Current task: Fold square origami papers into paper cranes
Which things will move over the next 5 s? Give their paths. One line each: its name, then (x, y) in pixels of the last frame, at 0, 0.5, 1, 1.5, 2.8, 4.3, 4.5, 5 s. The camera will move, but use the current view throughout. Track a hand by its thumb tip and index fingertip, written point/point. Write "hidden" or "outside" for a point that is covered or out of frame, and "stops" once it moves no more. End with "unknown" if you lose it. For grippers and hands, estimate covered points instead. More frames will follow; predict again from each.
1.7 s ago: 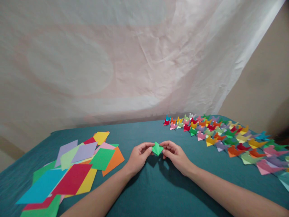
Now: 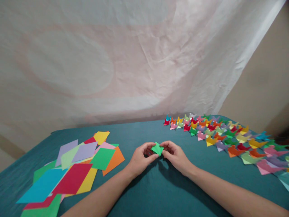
green folded origami paper: (158, 149) (157, 149) (157, 151) (155, 156) stops
left hand: (158, 156)/(157, 146) (158, 156)/(157, 145) (157, 156)/(157, 145) (153, 157)/(156, 152) (157, 158)/(156, 152) (155, 151)/(157, 147) stops
right hand: (162, 151)/(161, 148) (160, 151)/(161, 149) (162, 153)/(160, 151) (160, 156)/(159, 155) (160, 154)/(158, 153) (158, 153)/(156, 151) stops

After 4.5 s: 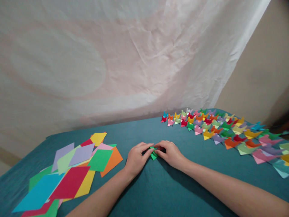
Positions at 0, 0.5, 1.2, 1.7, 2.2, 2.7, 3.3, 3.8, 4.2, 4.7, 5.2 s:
left hand: (153, 149)/(156, 145) (153, 149)/(156, 146) (152, 148)/(156, 148) (155, 153)/(157, 148) (156, 155)/(157, 148) (154, 155)/(158, 148) (154, 154)/(158, 149) (154, 154)/(158, 148) (154, 154)/(158, 148) (154, 155)/(158, 151) (154, 155)/(158, 152)
right hand: (156, 151)/(154, 149) (156, 151)/(153, 149) (156, 151)/(153, 149) (156, 150)/(153, 149) (156, 149)/(154, 150) (157, 150)/(155, 150) (158, 151)/(155, 151) (159, 151)/(156, 151) (160, 155)/(157, 156) stops

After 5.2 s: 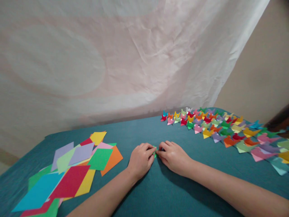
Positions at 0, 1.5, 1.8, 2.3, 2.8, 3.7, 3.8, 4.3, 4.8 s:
right hand: (161, 155)/(158, 155) (163, 153)/(158, 152) (164, 155)/(160, 155) (165, 153)/(160, 155) (164, 151)/(157, 150) (165, 157)/(161, 160) (164, 158)/(162, 161) (166, 151)/(158, 153) (165, 150)/(156, 150)

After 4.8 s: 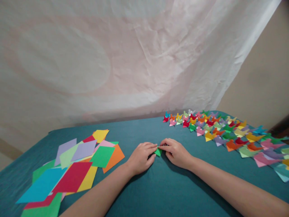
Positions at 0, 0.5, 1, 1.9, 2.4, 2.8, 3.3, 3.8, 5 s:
left hand: (155, 156)/(160, 148) (156, 157)/(158, 147) (157, 156)/(158, 150) (155, 150)/(159, 147) (155, 148)/(159, 147) (155, 147)/(158, 146) (156, 151)/(158, 148) stops

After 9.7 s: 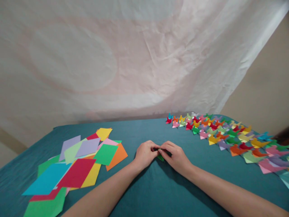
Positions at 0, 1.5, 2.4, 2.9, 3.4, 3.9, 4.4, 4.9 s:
left hand: (159, 152)/(162, 149) (157, 153)/(161, 151) (159, 151)/(157, 152) (160, 151)/(157, 152) (159, 152)/(156, 153) (158, 152)/(156, 153) (156, 152)/(159, 152) (155, 154)/(159, 152)

